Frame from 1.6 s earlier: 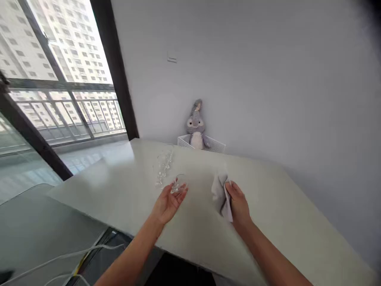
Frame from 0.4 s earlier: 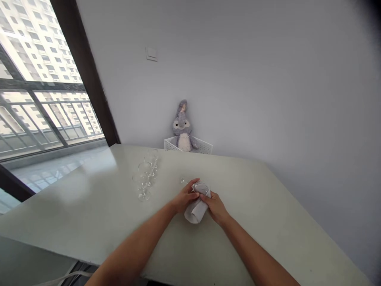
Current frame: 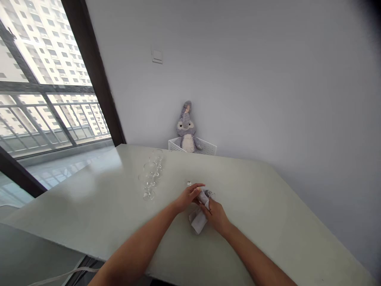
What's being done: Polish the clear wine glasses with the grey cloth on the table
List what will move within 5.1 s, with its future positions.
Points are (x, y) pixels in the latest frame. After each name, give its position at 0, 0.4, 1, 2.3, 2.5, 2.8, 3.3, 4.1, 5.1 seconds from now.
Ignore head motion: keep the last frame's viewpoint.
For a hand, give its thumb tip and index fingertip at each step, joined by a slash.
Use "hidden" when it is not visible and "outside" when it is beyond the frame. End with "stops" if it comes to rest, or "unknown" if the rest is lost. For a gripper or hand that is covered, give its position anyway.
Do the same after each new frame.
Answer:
grey cloth: (201, 213) (211, 206) (202, 214) (211, 216) (211, 216) (209, 212) (211, 212) (223, 187) (224, 190)
clear wine glass: (200, 191) (200, 191) (200, 192) (206, 195) (207, 195) (209, 197) (207, 194) (203, 190) (198, 181)
left hand: (200, 188)/(205, 186) (203, 198)/(206, 185) (201, 191)/(206, 186) (203, 200)/(204, 189) (204, 202)/(203, 191) (203, 200)/(204, 187) (203, 200)/(202, 187) (199, 195)/(198, 184) (194, 187)/(192, 175)
right hand: (200, 204)/(200, 205) (207, 196)/(203, 195) (202, 202)/(200, 199) (208, 202)/(206, 200) (209, 203)/(208, 202) (209, 197)/(209, 197) (209, 204)/(209, 204) (236, 181)/(222, 183) (230, 182)/(226, 182)

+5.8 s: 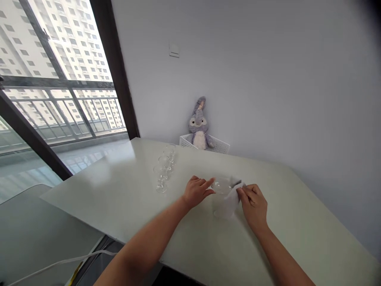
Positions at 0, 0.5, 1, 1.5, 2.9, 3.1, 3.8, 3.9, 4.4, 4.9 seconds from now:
grey cloth: (229, 199) (224, 199) (225, 205) (225, 197) (227, 198) (226, 197) (226, 208) (226, 201) stops
clear wine glass: (218, 186) (215, 185) (221, 196) (221, 193) (218, 195) (221, 193) (220, 203) (219, 195) stops
left hand: (214, 193)/(213, 180) (213, 192)/(212, 179) (216, 201)/(216, 187) (218, 200)/(217, 185) (189, 205)/(193, 201) (211, 195)/(216, 189) (214, 205)/(207, 213) (214, 200)/(213, 199) (217, 203)/(214, 191) (216, 199)/(214, 193)
right hand: (241, 189)/(239, 195) (230, 191)/(227, 195) (224, 205)/(221, 207) (222, 203)/(220, 205) (230, 200)/(227, 201) (229, 197)/(226, 199) (229, 210)/(228, 217) (226, 203)/(226, 209) (226, 202)/(222, 205) (226, 203)/(222, 204)

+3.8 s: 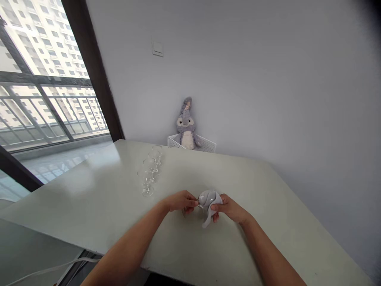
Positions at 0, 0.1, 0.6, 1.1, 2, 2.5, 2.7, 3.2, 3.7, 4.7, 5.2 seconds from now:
grey cloth: (211, 206) (211, 199) (210, 201) (211, 199) (211, 193) (206, 196) (206, 206) (214, 204) (201, 184) (194, 216) (194, 216)
clear wine glass: (205, 201) (204, 193) (203, 195) (204, 193) (199, 196) (196, 200) (193, 207) (197, 201) (191, 182) (222, 165) (237, 167)
left hand: (199, 204)/(193, 212) (199, 199)/(199, 198) (202, 202)/(200, 190) (201, 198)/(200, 192) (197, 203)/(193, 206) (196, 206)/(197, 204) (196, 213)/(196, 210) (201, 202)/(201, 190) (194, 191)/(196, 181) (188, 187)/(184, 174) (181, 183)/(173, 173)
right hand: (212, 208)/(212, 214) (211, 201)/(211, 207) (210, 200)/(208, 203) (210, 201)/(207, 202) (219, 191)/(215, 200) (216, 192)/(208, 190) (217, 207)/(202, 199) (214, 198)/(216, 205) (198, 186)/(198, 192) (219, 168)/(221, 169) unknown

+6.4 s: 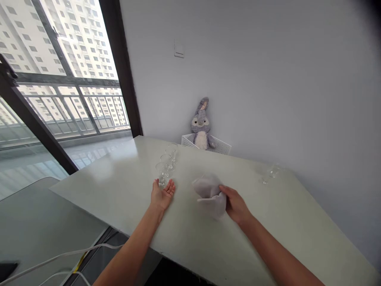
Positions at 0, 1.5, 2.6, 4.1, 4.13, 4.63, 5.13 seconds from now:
grey cloth: (210, 197) (198, 207) (202, 203) (199, 215) (199, 217) (205, 212) (208, 206)
clear wine glass: (163, 176) (192, 189) (196, 192) (201, 200) (201, 201) (202, 200) (195, 207)
left hand: (157, 180)/(162, 179) (199, 197)/(199, 180) (199, 192)/(202, 185) (195, 207)/(197, 197) (195, 207)/(197, 197) (197, 209)/(196, 198) (193, 212)/(189, 218)
right hand: (218, 189)/(217, 195) (205, 195)/(200, 197) (202, 204)/(198, 206) (206, 206)/(202, 212) (205, 208)/(201, 213) (205, 211)/(200, 214) (216, 211)/(204, 215)

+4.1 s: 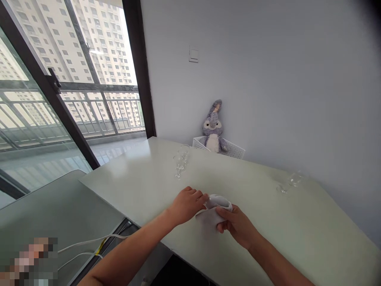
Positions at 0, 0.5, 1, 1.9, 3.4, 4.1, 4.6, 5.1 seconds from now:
grey cloth: (212, 216) (220, 212) (222, 207) (218, 188) (206, 217) stops
clear wine glass: (213, 203) (217, 202) (210, 208) (217, 190) (226, 185) (301, 196) (301, 198) (303, 195)
left hand: (206, 208)/(209, 198) (209, 210)/(207, 199) (205, 212)/(201, 218) (215, 202)/(211, 196) (218, 194)/(222, 187) (193, 201)/(193, 191) (183, 197)/(182, 190) (169, 182)/(169, 181)
right hand: (217, 209)/(213, 214) (218, 212)/(212, 215) (228, 214)/(215, 217) (222, 187)/(213, 182) (221, 199)/(218, 193) (285, 197)/(287, 199) (293, 199)/(296, 202) unknown

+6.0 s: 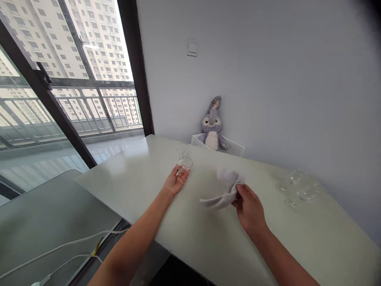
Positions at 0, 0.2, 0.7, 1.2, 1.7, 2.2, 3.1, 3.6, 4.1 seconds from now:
grey cloth: (225, 191) (224, 194) (214, 199) (219, 206) (228, 215) (252, 200) (219, 206) (217, 209) (227, 224)
clear wine glass: (185, 166) (199, 173) (202, 184) (205, 193) (217, 199) (205, 199) (218, 188) (209, 187) (197, 171)
left hand: (178, 165)/(181, 167) (191, 171)/(192, 169) (206, 189)/(209, 179) (205, 187)/(211, 186) (207, 201)/(214, 194) (201, 197)/(203, 201) (207, 201)/(212, 188) (214, 192)/(206, 180) (206, 173)/(194, 162)
right hand: (236, 186)/(235, 191) (228, 181)/(226, 182) (215, 193)/(209, 197) (210, 214)/(209, 213) (222, 213)/(219, 214) (243, 210)/(233, 201) (217, 196)/(207, 195) (209, 203)/(209, 203) (220, 222)/(223, 209)

